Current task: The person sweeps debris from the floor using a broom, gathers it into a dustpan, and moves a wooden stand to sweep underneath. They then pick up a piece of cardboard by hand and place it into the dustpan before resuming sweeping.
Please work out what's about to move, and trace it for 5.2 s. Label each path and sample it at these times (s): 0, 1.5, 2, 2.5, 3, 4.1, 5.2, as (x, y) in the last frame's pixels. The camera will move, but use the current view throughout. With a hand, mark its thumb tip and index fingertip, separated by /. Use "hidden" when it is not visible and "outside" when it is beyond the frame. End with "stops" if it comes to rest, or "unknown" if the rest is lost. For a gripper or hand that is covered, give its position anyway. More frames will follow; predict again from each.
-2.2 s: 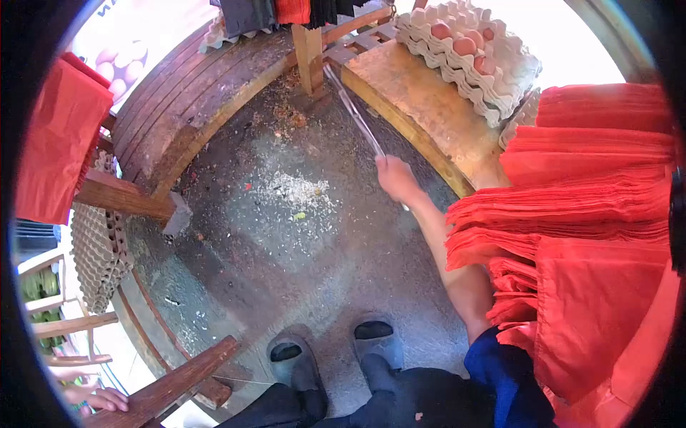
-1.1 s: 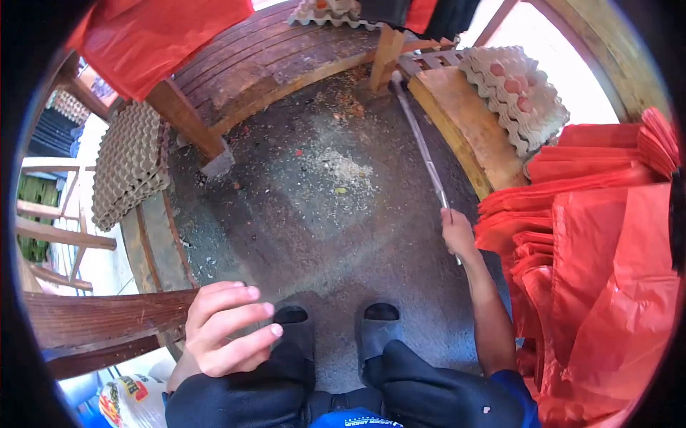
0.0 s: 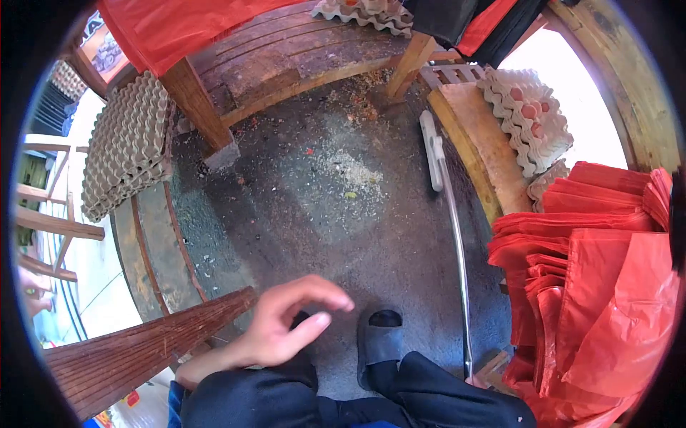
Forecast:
broom with metal handle and white head: (453, 219) (382, 125) (385, 91) (361, 114) (368, 110) (357, 127) (355, 131)
left hand: (332, 321)/(347, 300) (350, 257)/(342, 231) (370, 115)/(370, 122) (366, 120)/(369, 130) (368, 111)/(372, 124) (355, 128)/(364, 137) (354, 141)/(362, 155)
right hand: (465, 377)/(460, 383) (390, 183)/(393, 184) (377, 116)/(374, 119) (374, 188)/(362, 202) (379, 178)/(368, 193) (373, 206)/(367, 226) (363, 224)/(352, 242)

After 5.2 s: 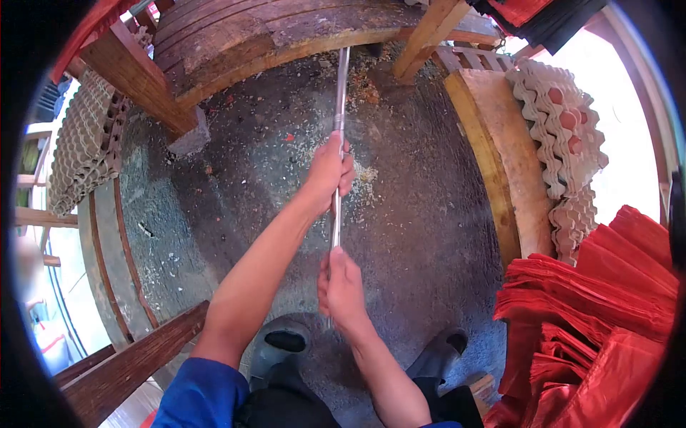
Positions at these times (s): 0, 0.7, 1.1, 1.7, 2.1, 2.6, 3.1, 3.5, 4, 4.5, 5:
broom with metal handle and white head: (340, 118) (336, 108) (383, 86) (388, 141) (396, 128) (405, 110) (401, 96) (394, 115) (369, 122) (377, 102) (401, 106)
left hand: (339, 130)/(348, 150) (335, 122)/(341, 140) (374, 96)/(378, 113) (382, 88)/(392, 102) (359, 97)/(363, 91) (187, 170)/(184, 129) (187, 162)/(181, 125) (183, 160)/(176, 120) (173, 158)/(163, 117) (164, 167)/(150, 119) (143, 180)/(125, 130)
right hand: (339, 245)/(324, 264) (333, 226)/(317, 247) (350, 179)/(333, 194) (393, 174)/(378, 189) (404, 169)/(401, 178) (423, 167)/(425, 175) (417, 154)/(417, 155) (419, 182)/(419, 174) (408, 186)/(404, 178) (401, 161)/(402, 151) (420, 150)/(424, 140)

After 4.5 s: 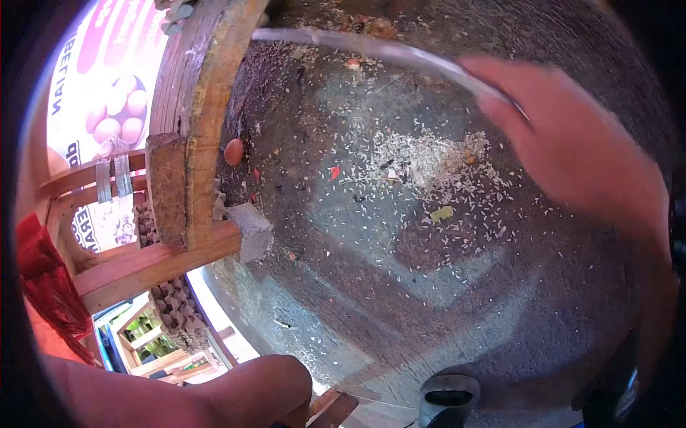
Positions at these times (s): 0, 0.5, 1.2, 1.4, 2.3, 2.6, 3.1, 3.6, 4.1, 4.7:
broom with metal handle and white head: (348, 43) (387, 9) (361, 53) (351, 51) (318, 44) (326, 95) (298, 117) (307, 59) (332, 25) (319, 28)
left hand: (167, 396)/(137, 366) (169, 404)/(137, 376) (169, 395)/(131, 364) (156, 386)/(115, 352) (145, 397)/(99, 361) (151, 407)/(104, 372) outside/(114, 404) unknown
right hand: (499, 110)/(484, 83) (514, 61)/(500, 31) (481, 151)/(473, 116) (455, 81)/(478, 81) (406, 79)/(411, 81) (480, 124)/(457, 96) (485, 172)/(479, 152) (567, 281)/(569, 227) (573, 141)/(578, 112) (379, 47)/(402, 48)

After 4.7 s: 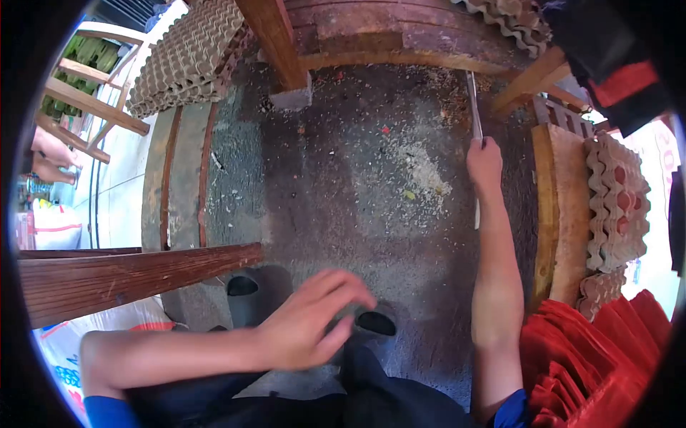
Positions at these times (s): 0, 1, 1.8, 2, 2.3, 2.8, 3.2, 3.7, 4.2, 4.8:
broom with metal handle and white head: (475, 112) (452, 210) (444, 206) (443, 175) (433, 105) (451, 125) (472, 161) (532, 214) (523, 228) (557, 179)
left hand: (349, 317)/(369, 301) (432, 133)/(434, 135) (386, 110)/(393, 112) (400, 138)/(402, 132) (405, 115)/(412, 95) (460, 118)/(456, 104) (490, 166)/(471, 158) (555, 267)/(532, 257) (558, 276)/(530, 271) (583, 247)/(562, 243)
right hand: (477, 139)/(477, 145) (445, 311)/(431, 326) (434, 346)/(426, 364) (436, 262)/(429, 284) (436, 132)/(423, 130) (451, 214)/(465, 190) (484, 357)/(483, 341) unknown

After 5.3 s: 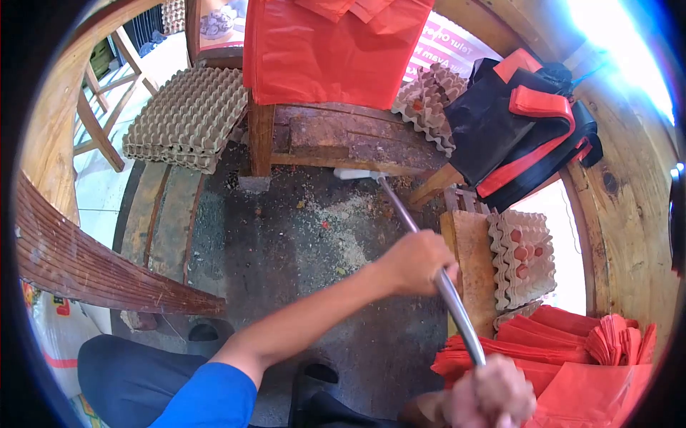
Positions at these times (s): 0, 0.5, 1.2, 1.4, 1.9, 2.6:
broom with metal handle and white head: (420, 238) (428, 261) (403, 263) (384, 279) (371, 270) (373, 206)
left hand: (449, 276)/(437, 275) (440, 276)/(435, 275) (418, 298)/(408, 294) (394, 330)/(392, 325) (336, 182)/(341, 191) (348, 280)/(351, 265)
right hand: (504, 418)/(494, 412) (492, 393)/(481, 389) (464, 381)/(446, 361) (422, 363)/(404, 352) (373, 375)/(371, 377) (374, 205)/(378, 196)

